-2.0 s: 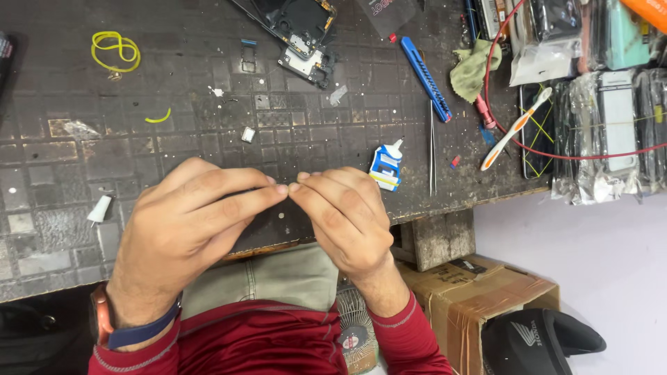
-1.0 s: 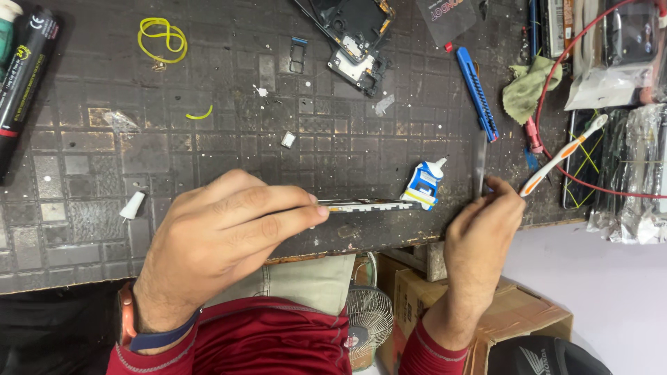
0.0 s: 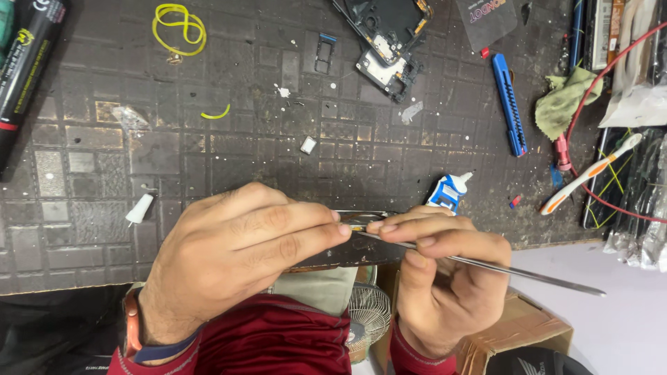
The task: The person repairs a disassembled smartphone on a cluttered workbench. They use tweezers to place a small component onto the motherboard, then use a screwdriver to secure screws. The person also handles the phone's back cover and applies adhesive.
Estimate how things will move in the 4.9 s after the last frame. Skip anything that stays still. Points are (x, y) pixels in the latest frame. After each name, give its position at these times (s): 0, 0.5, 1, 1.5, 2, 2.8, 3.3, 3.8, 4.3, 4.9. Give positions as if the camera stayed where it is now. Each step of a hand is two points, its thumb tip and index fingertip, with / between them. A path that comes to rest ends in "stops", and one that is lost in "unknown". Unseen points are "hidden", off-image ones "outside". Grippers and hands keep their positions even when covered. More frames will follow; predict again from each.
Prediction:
opened smartphone with orange flex cable: (355, 221) (355, 221) (355, 219) (354, 218) (349, 221) (345, 221) stops
long metal tweezers: (479, 262) (482, 270) (485, 268) (474, 262) (475, 268) (467, 269) (466, 269) (454, 265) (450, 275) (453, 266)
left hand: (312, 247)/(339, 224) (313, 241)/(338, 220) (310, 240)/(339, 217) (312, 237)/(341, 219) (319, 239)/(322, 224) (322, 237)/(317, 219) (324, 238)/(320, 216) (325, 237)/(321, 216) (323, 239)/(317, 212) (325, 240)/(319, 219)
right hand: (412, 246)/(436, 238) (407, 241)/(432, 235) (409, 244)/(434, 234) (403, 237)/(426, 232) (403, 238)/(428, 234) (397, 237)/(419, 235) (395, 237)/(418, 233) (385, 236)/(409, 231) stops

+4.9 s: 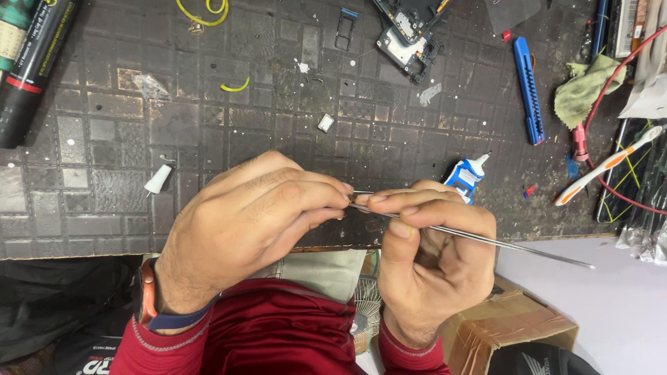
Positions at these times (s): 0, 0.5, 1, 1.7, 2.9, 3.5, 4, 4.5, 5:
opened smartphone with orange flex cable: (355, 200) (355, 199) (368, 202) (370, 217) (346, 200) stops
long metal tweezers: (473, 236) (471, 237) (559, 272) (440, 250) (396, 248) (395, 248) (393, 248) (391, 247) (394, 242)
left hand: (338, 219)/(334, 195) (336, 221)/(334, 189) (337, 219)/(339, 188) (334, 240)/(334, 159) (288, 248)/(280, 147) (287, 241)/(286, 121) (297, 246)/(299, 161) (301, 233)/(296, 165) (297, 230)/(294, 165)
right hand: (397, 216)/(420, 209) (394, 211)/(416, 207) (514, 259)/(527, 251) (415, 226)/(429, 222) (375, 231)/(384, 227) (373, 231)/(384, 231) (373, 230)/(382, 230) (374, 234)/(378, 224) (367, 234)/(379, 225)

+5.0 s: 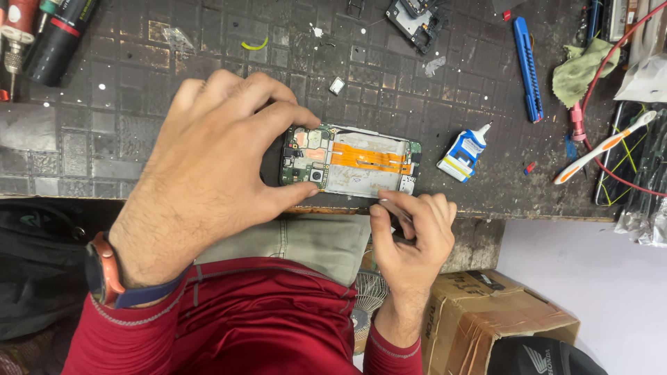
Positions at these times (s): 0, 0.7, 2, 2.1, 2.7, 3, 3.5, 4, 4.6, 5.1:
opened smartphone with orange flex cable: (351, 161) (351, 165) (368, 214) (370, 217) (381, 221) (372, 220) (368, 221) (358, 220) (347, 210) (349, 156)
long metal tweezers: (398, 213) (381, 128) (469, 134) (466, 136) (504, 152) (487, 162) (482, 159) (475, 141) (441, 173) (395, 124)
left hand: (307, 189)/(306, 124) (307, 194)/(312, 128) (380, 188)/(387, 170) (384, 198)/(392, 171) (377, 187)/(377, 161) (375, 193)/(382, 173) (373, 190)/(378, 172) (377, 202)/(377, 162) (348, 168)/(322, 136) (327, 132)/(299, 103)
right hand: (373, 206)/(384, 195) (359, 208)/(388, 130) (414, 166)/(416, 141) (406, 166)/(409, 147) (414, 174)/(424, 168) (400, 184)/(418, 170) (396, 183)/(413, 169) (401, 168)/(405, 159) (403, 205)/(401, 187) (387, 143)/(392, 134)

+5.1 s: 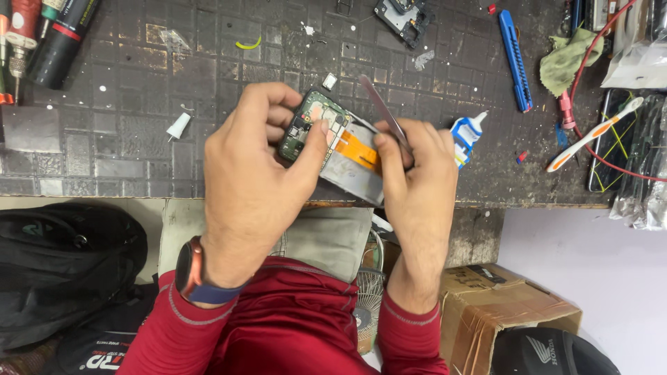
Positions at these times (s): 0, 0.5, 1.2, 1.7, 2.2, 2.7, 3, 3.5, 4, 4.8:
long metal tweezers: (388, 117) (366, 111) (366, 115) (407, 130) (450, 146) (454, 148) (453, 148) (463, 151) (469, 156) (423, 144)
left hand: (321, 126)/(293, 99) (310, 123)/(282, 99) (336, 115)/(333, 91) (329, 110)/(317, 110) (324, 112)/(321, 110) (323, 100)/(318, 102) (317, 113)/(309, 113) (315, 123)/(303, 120) (336, 128)/(336, 120) (320, 135)/(339, 118)
right hand: (381, 136)/(385, 127) (369, 129)/(375, 124) (363, 130)/(374, 122) (377, 122)/(385, 113) (433, 127)/(413, 119) (436, 129)/(407, 126) (438, 132)/(407, 130) (448, 136)/(414, 133) (459, 141)/(419, 134) (390, 129)/(394, 125)

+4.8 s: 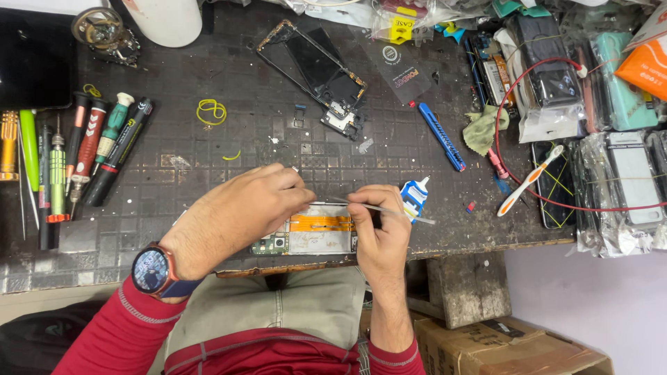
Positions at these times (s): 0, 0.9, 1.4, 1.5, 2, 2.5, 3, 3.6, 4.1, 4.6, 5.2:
long metal tweezers: (379, 209) (380, 201) (379, 197) (377, 196) (377, 196) (377, 192) (379, 192) (397, 196) (415, 205) (415, 206) (422, 208)
left hand: (295, 213)/(308, 198) (292, 213)/(307, 199) (289, 218)/(305, 199) (289, 219)/(304, 200) (289, 217)/(304, 200) (289, 213)/(304, 198) (289, 207)/(302, 198) (291, 212)/(295, 192) (332, 212)/(328, 206) (335, 209)/(328, 205) (329, 213)/(340, 202)
right hand: (351, 200)/(354, 197) (352, 198)/(356, 197) (352, 198)/(358, 197) (353, 197)/(358, 197) (352, 197)/(357, 197) (352, 195)/(358, 195) (354, 194)/(359, 193) (367, 196)/(368, 195) (395, 197)/(398, 199) (396, 197)/(398, 199) (401, 198)/(401, 201)

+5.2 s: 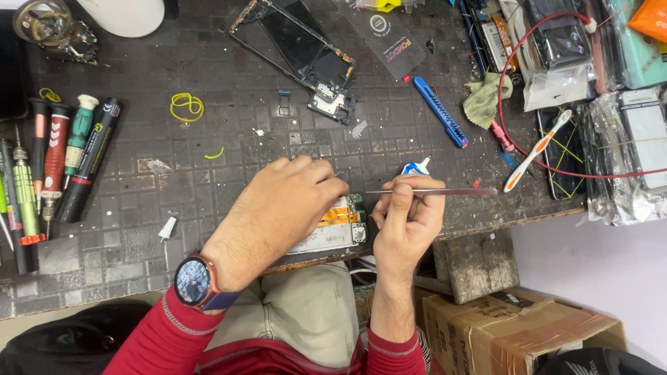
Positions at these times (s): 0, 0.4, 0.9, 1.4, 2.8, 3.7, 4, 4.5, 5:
long metal tweezers: (425, 192) (414, 201) (410, 204) (409, 207) (356, 237) (349, 244) (353, 241) (422, 197) (411, 188)
left hand: (326, 205)/(337, 192) (336, 201)/(333, 193) (339, 200)/(333, 193) (333, 208)/(342, 198) (338, 209)/(343, 198) (329, 211)/(340, 199) (335, 210)/(341, 201) stops
right hand: (402, 182)/(402, 185) (384, 195)/(391, 191) (378, 198)/(385, 196) (375, 201)/(384, 200) (372, 232)/(355, 204) (370, 234)/(352, 205) (371, 234)/(356, 205) (399, 196)/(386, 190) (384, 192)/(381, 189)

